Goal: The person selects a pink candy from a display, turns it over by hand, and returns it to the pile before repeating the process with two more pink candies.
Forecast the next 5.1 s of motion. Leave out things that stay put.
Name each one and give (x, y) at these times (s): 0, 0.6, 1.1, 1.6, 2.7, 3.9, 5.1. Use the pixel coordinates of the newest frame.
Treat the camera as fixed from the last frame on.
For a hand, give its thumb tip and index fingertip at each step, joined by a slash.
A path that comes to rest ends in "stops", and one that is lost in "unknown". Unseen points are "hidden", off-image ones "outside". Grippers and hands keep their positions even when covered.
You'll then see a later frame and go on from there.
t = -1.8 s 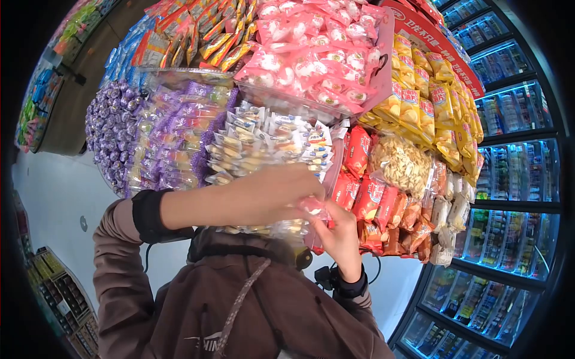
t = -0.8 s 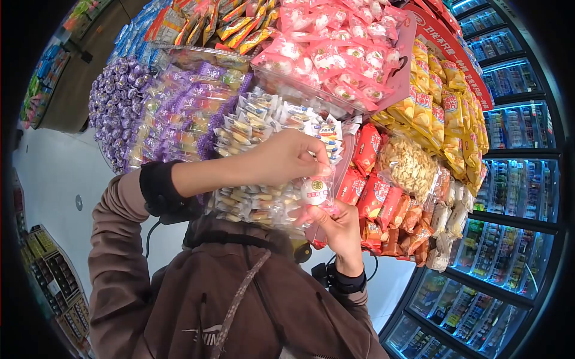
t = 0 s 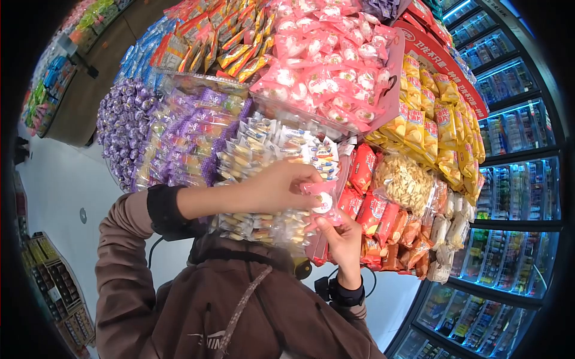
pink-wrapped white candy: (323, 202) (329, 86) (320, 87) hidden hidden hidden hidden
left hand: (315, 202)/(319, 188) (314, 102)/(317, 90) (315, 114)/(324, 101) (313, 112)/(318, 102) (250, 146)/(251, 125) (185, 186)/(181, 176) (206, 171)/(206, 156)
right hand: (321, 219)/(316, 209) (337, 216)/(334, 205) (333, 214)/(328, 205) (330, 218)/(325, 208) (319, 255)/(315, 244) (283, 110)/(288, 96) (327, 104)/(333, 91)

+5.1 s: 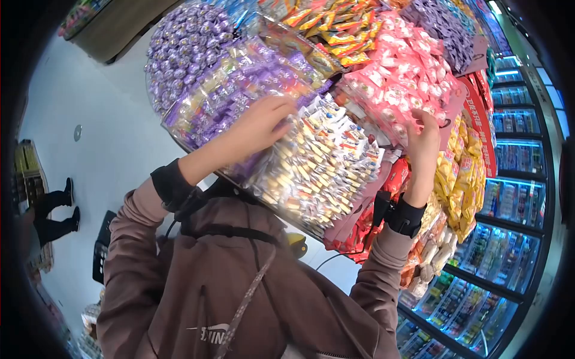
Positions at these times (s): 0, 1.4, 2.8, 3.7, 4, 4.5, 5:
pink-wrapped white candy: (411, 121) (359, 132) (355, 137) (358, 141) (360, 147) (361, 148) (352, 164)
left hand: (287, 126)/(295, 113) (356, 141)/(358, 137) unknown
right hand: (409, 120)/(416, 113) (375, 126)/(377, 125) (370, 130)/(371, 133) (367, 145)/(371, 140) (369, 151)/(374, 146) (369, 153)/(375, 147) (361, 169)/(364, 158)

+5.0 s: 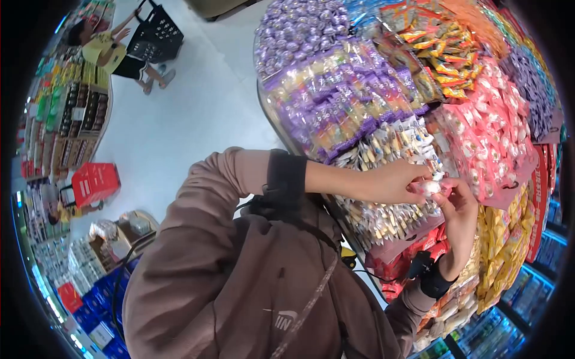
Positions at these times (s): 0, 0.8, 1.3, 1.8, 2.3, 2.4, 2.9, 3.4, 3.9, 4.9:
pink-wrapped white candy: (430, 188) (325, 224) (222, 285) (225, 312) (236, 316) (239, 316) (246, 315) (241, 318) (250, 348) (254, 350)
left hand: (420, 204)/(428, 183) (328, 240)/(332, 214) (220, 291)/(226, 278) (220, 322)/(228, 308) (240, 325)/(236, 307) (243, 325)/(239, 307) (248, 323)/(243, 307) (244, 324)/(237, 311) (256, 344)/(260, 351) (263, 348)/(263, 352)
right hand: (436, 196)/(442, 186) (344, 225)/(339, 214) (216, 279)/(216, 273) (212, 303)/(217, 301) (224, 316)/(231, 309) (227, 315)/(233, 308) (237, 311)/(240, 309) (237, 317)/(239, 315) (244, 351)/(240, 341) (246, 351)/(249, 348)

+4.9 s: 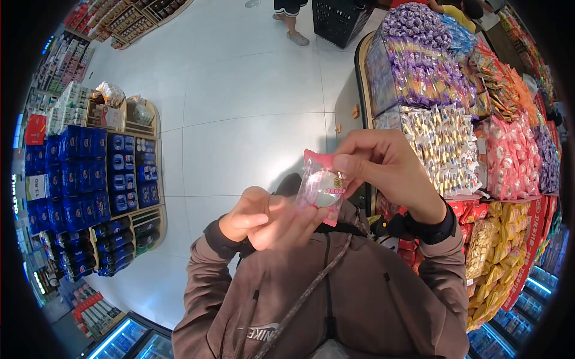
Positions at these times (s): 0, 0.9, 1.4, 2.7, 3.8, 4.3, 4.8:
pink-wrapped white candy: (323, 188) (345, 185) (331, 142) (346, 160) (340, 170) (339, 176) (340, 177)
left hand: (317, 208)/(322, 208) (311, 194)/(303, 157) (307, 141)/(308, 133) (312, 172)/(311, 174) (303, 182)/(306, 184) (303, 186)/(305, 188) (303, 187)/(305, 190)
right hand: (337, 158)/(330, 168) (338, 164)/(336, 160) (346, 135)/(341, 132) (363, 147)/(346, 150) (359, 154)/(342, 161) (356, 159)/(341, 166) (356, 160)/(341, 167)

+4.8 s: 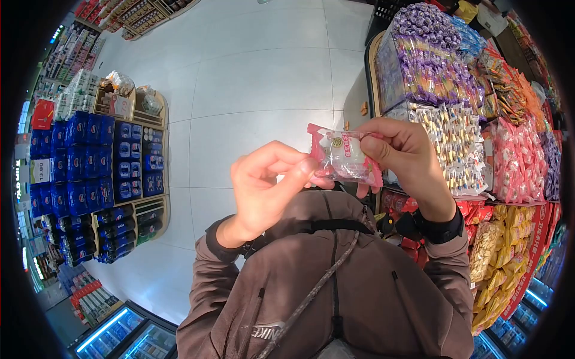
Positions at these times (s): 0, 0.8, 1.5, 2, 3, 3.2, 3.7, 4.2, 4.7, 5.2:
pink-wrapped white candy: (344, 155) (334, 114) (447, 129) (504, 181) (513, 190) (509, 181) (510, 179) (514, 179) (523, 188) (529, 176)
left hand: (306, 164)/(308, 167) (308, 128)/(314, 106) (385, 130)/(390, 118) (451, 147)/(453, 141) (482, 146)/(483, 147) (477, 135)/(478, 137) unknown
right hand: (361, 138)/(346, 147) (355, 143)/(347, 125) (451, 133)/(455, 126) (506, 188)/(511, 184) (516, 201)/(519, 195) (514, 187)/(517, 187) (514, 183)/(517, 185) (519, 183)/(521, 186) (527, 188)/(529, 193) (530, 178)/(533, 179)

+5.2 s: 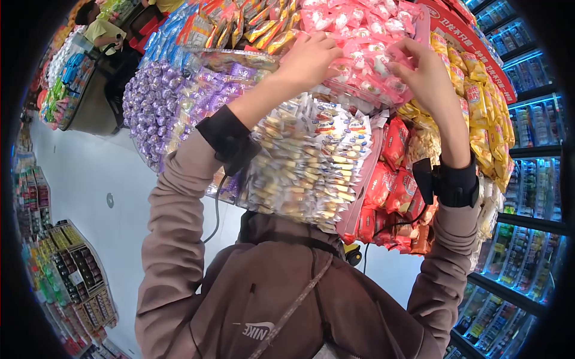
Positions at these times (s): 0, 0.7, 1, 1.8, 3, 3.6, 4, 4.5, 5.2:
pink-wrapped white candy: (388, 63) (350, 56) (340, 57) hidden (357, 42) (352, 40) (348, 56) (350, 58) (302, 58)
left hand: (338, 67)/(342, 52) (323, 33)/(317, 18) (310, 39)/(303, 26) (342, 63)/(345, 49) (351, 85)/(344, 73) (349, 83)/(344, 76) (342, 86)/(349, 72) (339, 85)/(346, 72) (337, 96)/(337, 81)
right hand: (392, 64)/(395, 53) (361, 59)/(357, 46) (350, 64)/(346, 60) (368, 79)/(352, 67) (364, 32)/(373, 38) (364, 42)/(373, 40) (358, 58)/(353, 47) (358, 61)/(363, 52) (309, 59)/(313, 48)

